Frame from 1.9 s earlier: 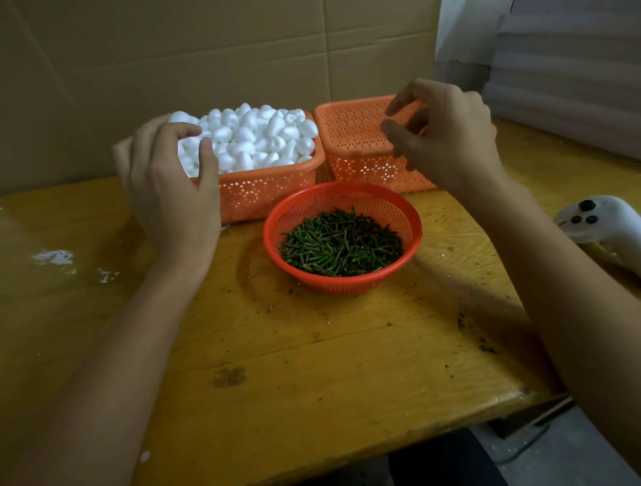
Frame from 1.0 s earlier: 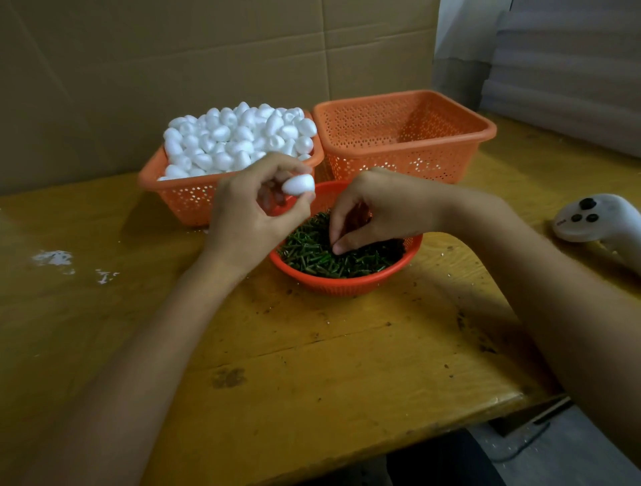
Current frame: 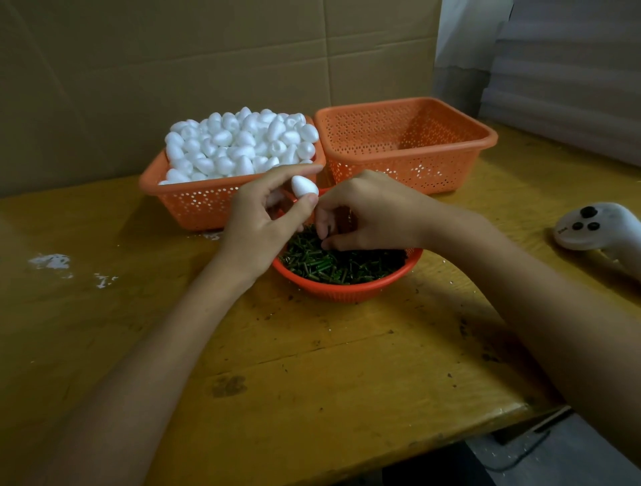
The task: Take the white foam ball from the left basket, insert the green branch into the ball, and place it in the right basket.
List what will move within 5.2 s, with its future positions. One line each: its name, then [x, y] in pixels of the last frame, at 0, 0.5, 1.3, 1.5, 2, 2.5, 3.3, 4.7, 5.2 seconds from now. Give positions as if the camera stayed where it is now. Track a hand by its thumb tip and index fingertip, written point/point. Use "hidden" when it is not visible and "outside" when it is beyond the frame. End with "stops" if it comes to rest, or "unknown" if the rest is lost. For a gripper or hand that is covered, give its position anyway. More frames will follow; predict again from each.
white foam ball: [304, 187] [301, 190] [305, 184] [305, 183] [309, 194] [315, 188] [320, 187] [312, 187] [310, 197]
left hand: [311, 197]/[317, 173] [303, 195]/[319, 176] [316, 192]/[317, 185] [315, 191]/[321, 180] [308, 206]/[322, 188] [320, 199]/[322, 179] [320, 198]/[322, 173] [314, 190]/[303, 171] [313, 207]/[303, 190]

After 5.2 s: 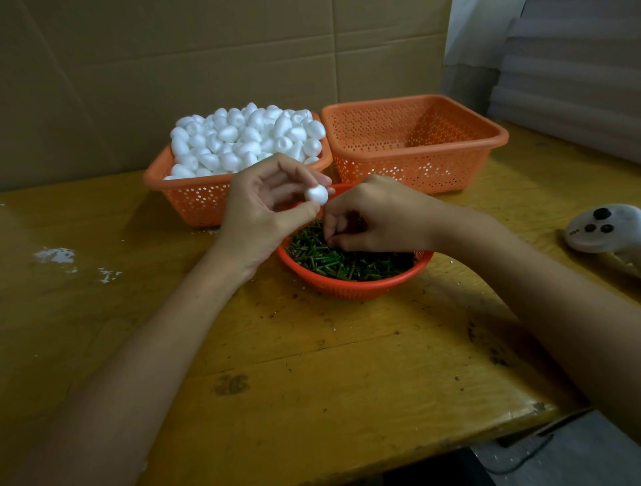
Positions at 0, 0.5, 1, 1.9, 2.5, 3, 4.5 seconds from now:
white foam ball: [317, 194] [319, 194] [316, 185] [316, 193] [311, 181] stops
small green branch: hidden hidden hidden hidden hidden [334, 218] [327, 191]
left hand: [319, 205]/[310, 187] [328, 206]/[329, 179] [324, 191]/[322, 174] [326, 206]/[313, 187] [322, 187]/[305, 171] [308, 178]/[297, 166] [317, 189]/[308, 167]
right hand: [338, 243]/[328, 240] [337, 243]/[327, 239] [337, 244]/[328, 239] [338, 243]/[328, 239] [334, 234]/[327, 229] [341, 222]/[339, 213] [330, 194]/[347, 177]

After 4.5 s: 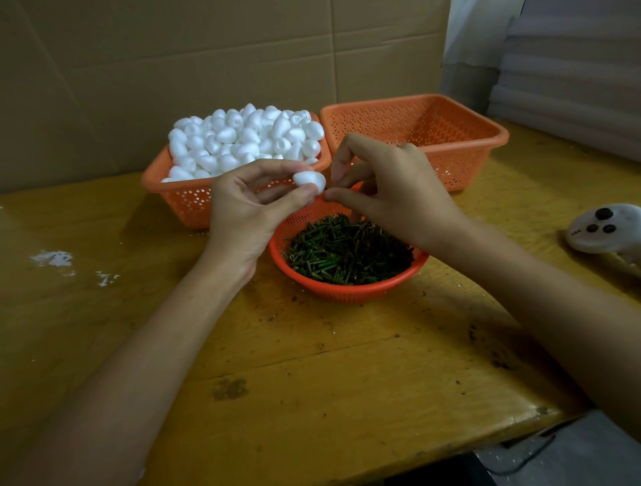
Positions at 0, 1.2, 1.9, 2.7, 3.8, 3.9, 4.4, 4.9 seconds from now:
white foam ball: [309, 181] [317, 184] [331, 198] [331, 197] [334, 203] [332, 199] [323, 190] [315, 189]
small green branch: [325, 192] [326, 203] hidden hidden hidden hidden hidden [323, 206]
left hand: [316, 191]/[306, 168] [322, 193]/[312, 169] [337, 209]/[333, 183] [337, 208]/[331, 186] [336, 218]/[337, 189] [335, 211]/[334, 190] [327, 197]/[321, 179] [317, 187]/[303, 180]
right hand: [329, 195]/[346, 178] [323, 207]/[340, 222] [324, 212]/[330, 218] [322, 216]/[331, 220] [334, 211]/[338, 215] [334, 210]/[331, 211] [323, 213]/[326, 216] [323, 210]/[329, 213]

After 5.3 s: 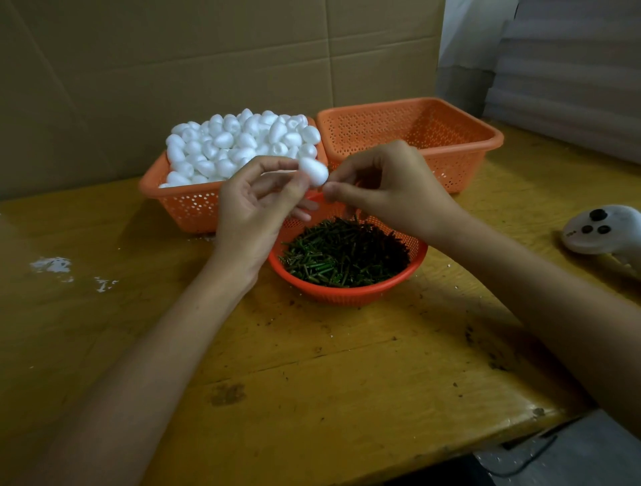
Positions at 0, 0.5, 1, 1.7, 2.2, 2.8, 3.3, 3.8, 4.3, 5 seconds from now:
white foam ball: [314, 171] [402, 113] [408, 138] hidden hidden hidden hidden hidden hidden hidden
small green branch: [324, 185] [412, 124] [419, 144] hidden hidden hidden hidden hidden hidden hidden
white foam ball: hidden hidden hidden hidden hidden hidden [216, 174] [333, 203] [334, 206] [330, 200]
left hand: [304, 175]/[300, 170] [271, 158]/[297, 175] [271, 158]/[299, 176] [234, 155]/[241, 157] [241, 172]/[218, 189] [227, 166]/[217, 179] [227, 157]/[229, 162] [336, 209]/[332, 192] [337, 221]/[329, 198] [338, 200]/[341, 180]
right hand: [329, 188]/[330, 191] [408, 120]/[416, 130] [403, 129]/[431, 149] [404, 98]/[423, 122] [404, 97]/[418, 130] [409, 93]/[418, 130] [343, 194]/[355, 201] [339, 260]/[331, 251] stops

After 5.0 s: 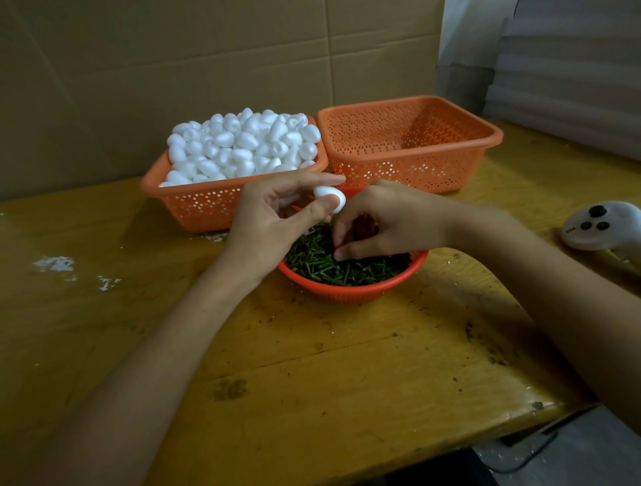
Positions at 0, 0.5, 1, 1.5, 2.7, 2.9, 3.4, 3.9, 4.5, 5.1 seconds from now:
white foam ball: [330, 198] [334, 201] [334, 195] [311, 190] [310, 189] [309, 189] [305, 188] [305, 183] [306, 179] [310, 188]
left hand: [338, 198]/[341, 178] [339, 210]/[314, 200] [331, 201]/[328, 168] [306, 195]/[315, 175] [318, 197]/[319, 179] [314, 198]/[319, 177] [300, 194]/[319, 172] [308, 188]/[318, 169] [303, 166]/[305, 160] [323, 201]/[302, 177]
right hand: [335, 257]/[332, 251] [336, 257]/[333, 250] [335, 257]/[333, 251] [333, 257]/[333, 250] [334, 257]/[332, 251] [334, 258]/[332, 254] [351, 250]/[332, 246] [349, 229]/[328, 240] [340, 238]/[329, 234] [339, 242]/[329, 236]

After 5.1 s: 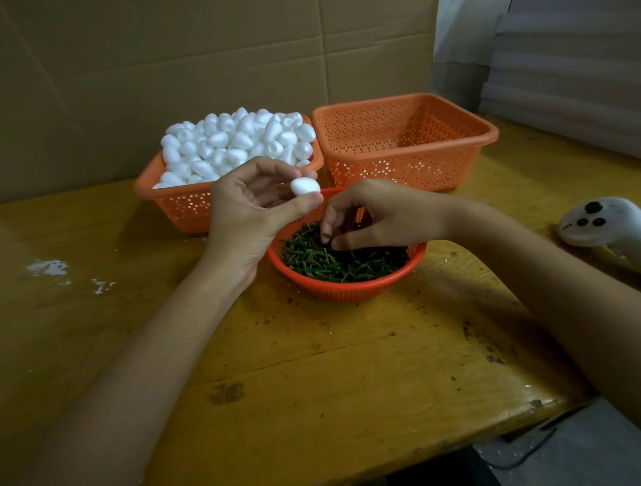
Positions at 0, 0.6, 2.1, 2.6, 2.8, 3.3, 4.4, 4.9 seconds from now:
white foam ball: [306, 187] [307, 194] [306, 196] [307, 198] [309, 199] [312, 204] [316, 195] [313, 183]
left hand: [319, 200]/[298, 177] [324, 214]/[303, 177] [324, 214]/[297, 185] [324, 217]/[300, 190] [323, 218]/[301, 190] [325, 225]/[313, 197] [325, 212]/[320, 182] [312, 192]/[317, 176]

